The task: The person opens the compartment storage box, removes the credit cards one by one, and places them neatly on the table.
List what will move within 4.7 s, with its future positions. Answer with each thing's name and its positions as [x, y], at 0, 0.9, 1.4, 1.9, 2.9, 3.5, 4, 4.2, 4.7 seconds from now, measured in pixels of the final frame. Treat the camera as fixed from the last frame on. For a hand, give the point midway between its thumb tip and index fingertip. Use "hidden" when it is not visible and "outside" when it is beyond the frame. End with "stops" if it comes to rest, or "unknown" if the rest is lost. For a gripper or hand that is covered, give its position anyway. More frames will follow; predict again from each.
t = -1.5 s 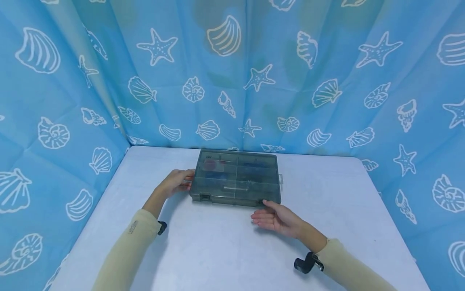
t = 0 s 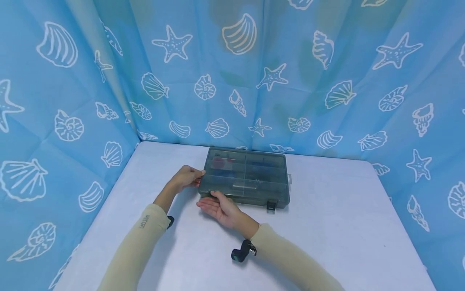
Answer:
translucent gray compartment box with hinged lid: [245, 178] [245, 177] [244, 177] [244, 174] [247, 163] stops
left hand: [208, 172] [209, 172] [207, 168] [205, 155] [210, 123] [204, 164] [207, 173] stops
right hand: [213, 193] [276, 184] [290, 182] [294, 166] [302, 122] [277, 148] [273, 154] stops

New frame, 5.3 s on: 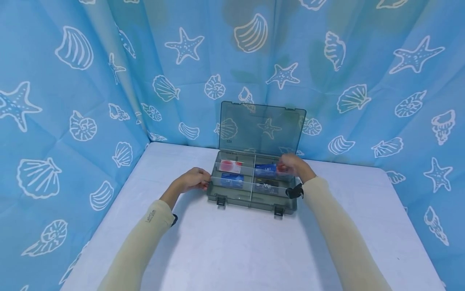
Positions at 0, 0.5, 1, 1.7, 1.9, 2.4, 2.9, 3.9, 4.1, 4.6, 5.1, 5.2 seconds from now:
blue VIP card: [266, 170] [265, 169] [271, 165] [311, 168] [312, 174] [308, 176] stops
right hand: [281, 161] [277, 163] [284, 160] [324, 164] [326, 170] [323, 172] [324, 174] [279, 180] [277, 178] [278, 177] [278, 181] [279, 181]

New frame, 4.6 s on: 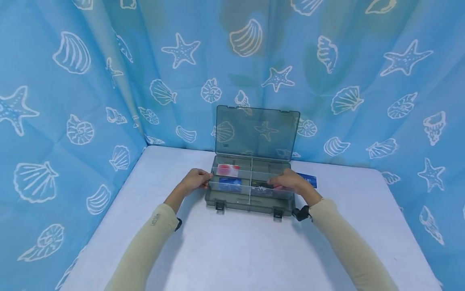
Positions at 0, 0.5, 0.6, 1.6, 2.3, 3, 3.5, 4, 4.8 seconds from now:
black VIP card: [262, 188] [262, 188] [262, 187] [317, 167] [330, 182] [329, 181] [328, 182] [328, 183] [324, 185]
right hand: [274, 179] [275, 182] [276, 183] [330, 162] [344, 176] [341, 175] [341, 178] [336, 172] [317, 165]

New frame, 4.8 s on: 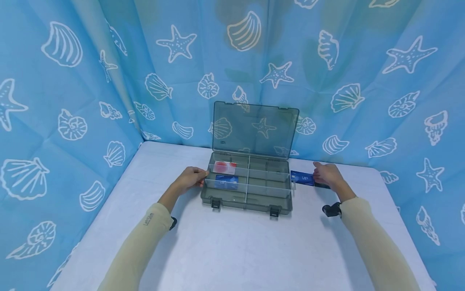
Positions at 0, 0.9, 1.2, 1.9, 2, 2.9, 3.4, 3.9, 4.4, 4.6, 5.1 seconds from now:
right hand: [315, 164] [341, 175] [343, 177] [341, 173] [335, 166] [233, 173] [232, 166] [231, 171] [228, 177] [228, 178] [230, 174]

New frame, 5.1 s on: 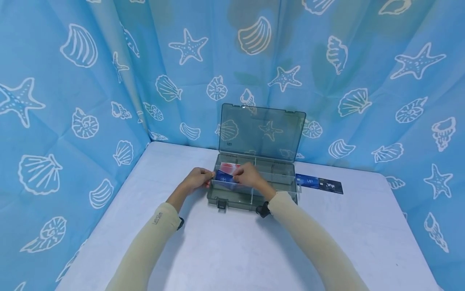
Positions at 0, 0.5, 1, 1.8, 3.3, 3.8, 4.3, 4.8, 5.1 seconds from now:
blue VIP card: [226, 178] [263, 169] [311, 183] [310, 192] stops
right hand: [237, 175] [272, 160] [323, 172] [320, 181] [322, 187] [322, 187] [311, 163] [248, 154] [242, 158]

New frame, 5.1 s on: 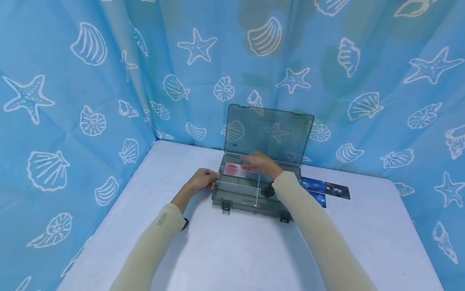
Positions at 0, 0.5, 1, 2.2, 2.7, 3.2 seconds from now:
red and white card: [235, 171] [232, 169] [232, 167] [333, 192] [341, 204] hidden
right hand: [247, 159] [246, 156] [243, 164] [344, 190] [355, 202] unknown

